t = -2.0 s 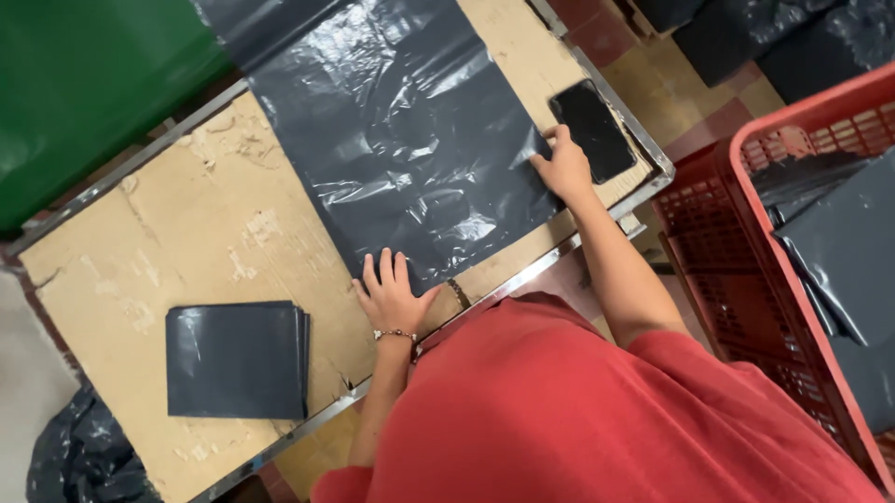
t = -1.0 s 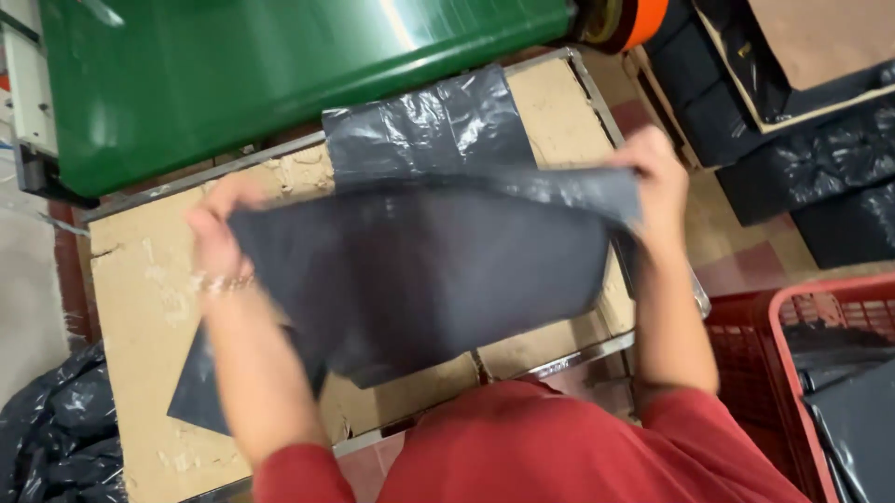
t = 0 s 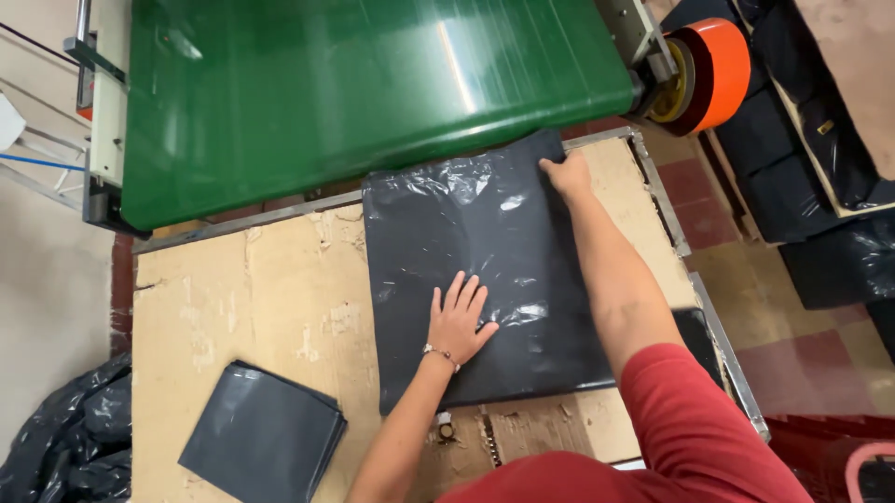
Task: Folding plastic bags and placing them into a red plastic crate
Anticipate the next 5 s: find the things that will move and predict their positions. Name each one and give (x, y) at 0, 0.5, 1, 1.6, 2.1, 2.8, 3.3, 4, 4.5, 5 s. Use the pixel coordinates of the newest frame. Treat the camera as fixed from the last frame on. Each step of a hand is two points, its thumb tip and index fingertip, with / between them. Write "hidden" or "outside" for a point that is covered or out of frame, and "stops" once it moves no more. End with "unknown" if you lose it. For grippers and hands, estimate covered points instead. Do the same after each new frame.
dark gray plastic bag: (482, 272) (488, 323) (489, 335) (508, 368) (547, 365) (485, 436) (272, 438) outside outside outside
folded dark gray plastic bag: (263, 433) (263, 433) (263, 433) (263, 433) (263, 433) (263, 433) (267, 456) (274, 496) outside hidden
left hand: (498, 323)/(485, 287) (364, 267)/(410, 268) (391, 314)/(369, 296) (485, 467)/(475, 456) (485, 347)/(464, 354) (397, 497)/(372, 487) (218, 426)/(202, 430) (260, 460)/(260, 443) outside outside
right hand: (538, 163)/(558, 158) (561, 290)/(562, 277) (611, 373)/(591, 361) (486, 456)/(473, 433) (583, 411)/(569, 410) (509, 419)/(516, 391) (317, 456)/(322, 445) outside/(359, 453) outside outside

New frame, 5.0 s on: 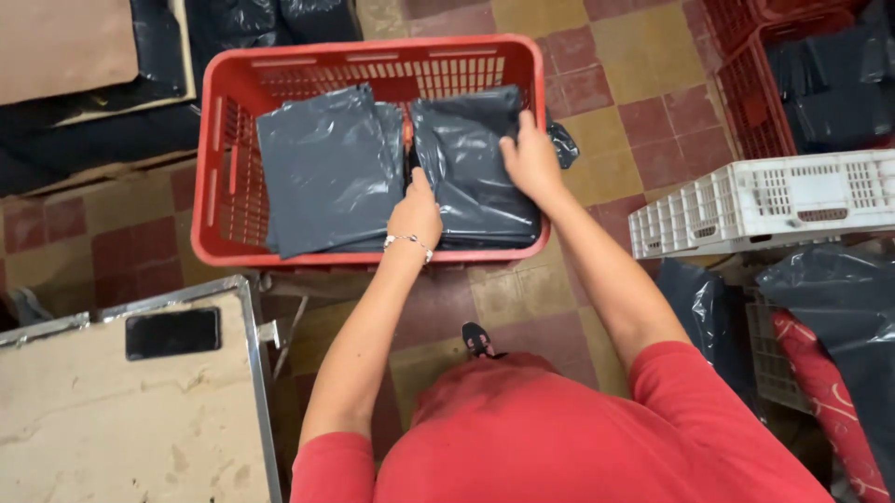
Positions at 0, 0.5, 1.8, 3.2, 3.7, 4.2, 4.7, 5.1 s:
left hand: (432, 209)/(416, 172) (497, 234)/(477, 237) outside outside outside outside outside outside
right hand: (504, 140)/(520, 115) (472, 149)/(459, 122) outside outside outside outside outside outside

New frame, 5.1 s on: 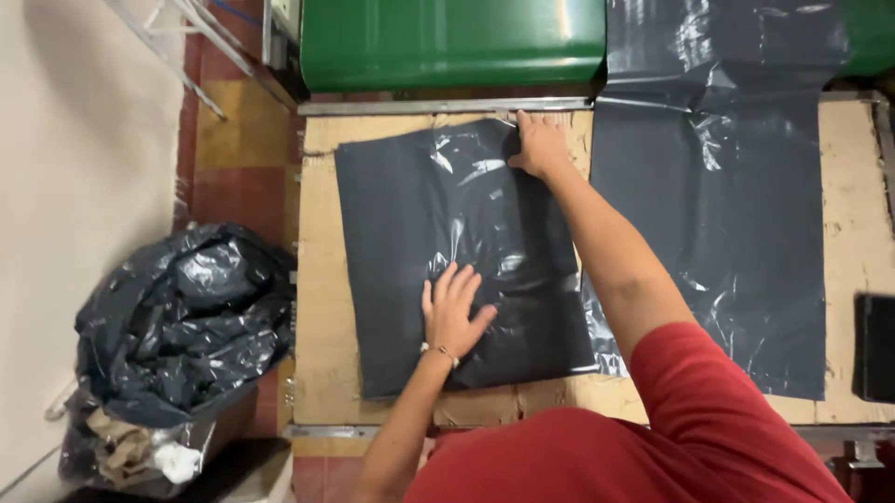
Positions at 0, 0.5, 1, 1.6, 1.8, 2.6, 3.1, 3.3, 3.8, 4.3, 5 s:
dark gray plastic bag: (459, 254) (463, 318) (456, 340) (467, 326) (475, 349) (436, 325) stops
dark gray plastic bag: (710, 203) (710, 203) (710, 203) (710, 203) (710, 203) (693, 292) (689, 242) (700, 227) (762, 342) (736, 307) (640, 210)
left hand: (491, 306)/(478, 278) (332, 261)/(370, 260) (457, 302)/(438, 271) (411, 419)/(399, 414) (456, 424)/(447, 417) (399, 306)/(387, 297) (645, 403)/(647, 347) (649, 398)/(646, 342) (619, 489)/(616, 467) (617, 236)/(620, 210) (566, 233)/(551, 216)
right hand: (509, 163)/(518, 118) (552, 329)/(551, 330) (458, 335)/(464, 289) (442, 426)/(436, 376) (460, 441)/(450, 424) (687, 369)/(685, 361) (775, 339)/(799, 350) (804, 326)/(808, 325) outside outside (758, 137)/(790, 133)

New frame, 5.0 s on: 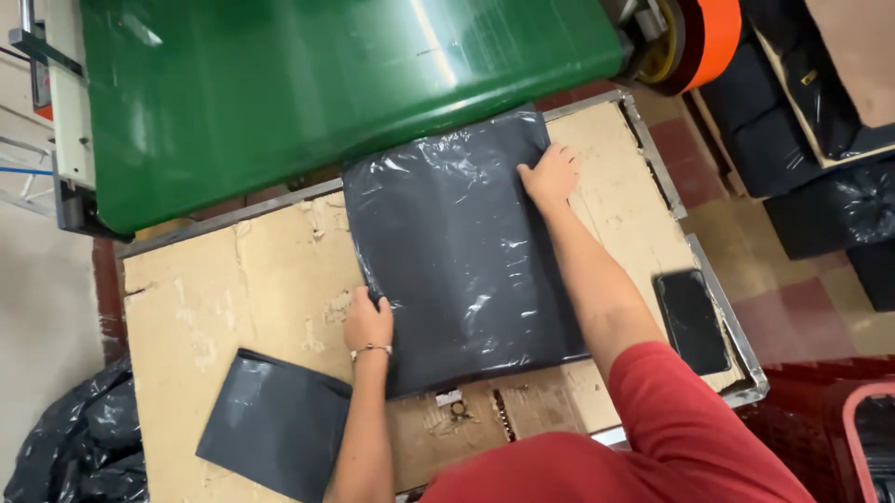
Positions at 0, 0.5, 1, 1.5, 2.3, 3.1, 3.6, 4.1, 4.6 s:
dark gray plastic bag: (273, 423) (273, 423) (273, 423) (273, 423) (273, 423) (273, 423) (273, 423) (275, 450) (278, 485)
dark gray plastic bag: (461, 251) (469, 240) (481, 325) (482, 332) (520, 409) (552, 350) (364, 491) (242, 467) outside
left hand: (386, 299)/(367, 287) (499, 315)/(489, 276) (421, 304)/(417, 288) (389, 314)/(365, 295) (503, 330)/(506, 359) (511, 304)/(488, 293) (342, 484)/(313, 480) (236, 402)/(216, 407) (264, 453)/(247, 438)
right hand: (525, 163)/(552, 152) (519, 152)/(544, 139) (580, 309)/(572, 296) (604, 339)/(588, 335) (549, 447)/(529, 427) (597, 377)/(593, 371) (471, 401)/(473, 384) (332, 424)/(342, 407) outside/(337, 420)

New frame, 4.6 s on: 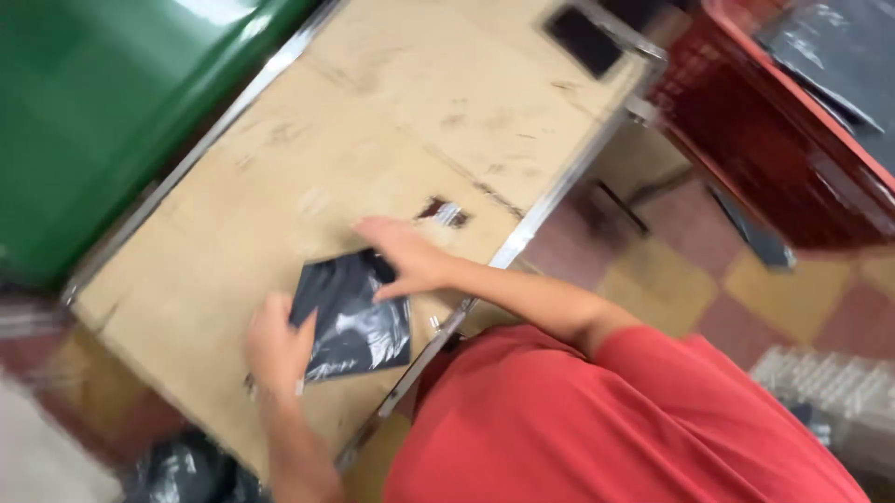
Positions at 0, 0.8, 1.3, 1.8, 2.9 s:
dark gray plastic bag: (352, 316) outside outside outside outside
left hand: (314, 315)/(291, 311) (824, 174)/(828, 182) (747, 188)/(751, 190) (760, 170)/(755, 164) (811, 128)/(814, 101)
right hand: (373, 302)/(356, 231) outside outside (852, 153)/(867, 130) (833, 27)/outside

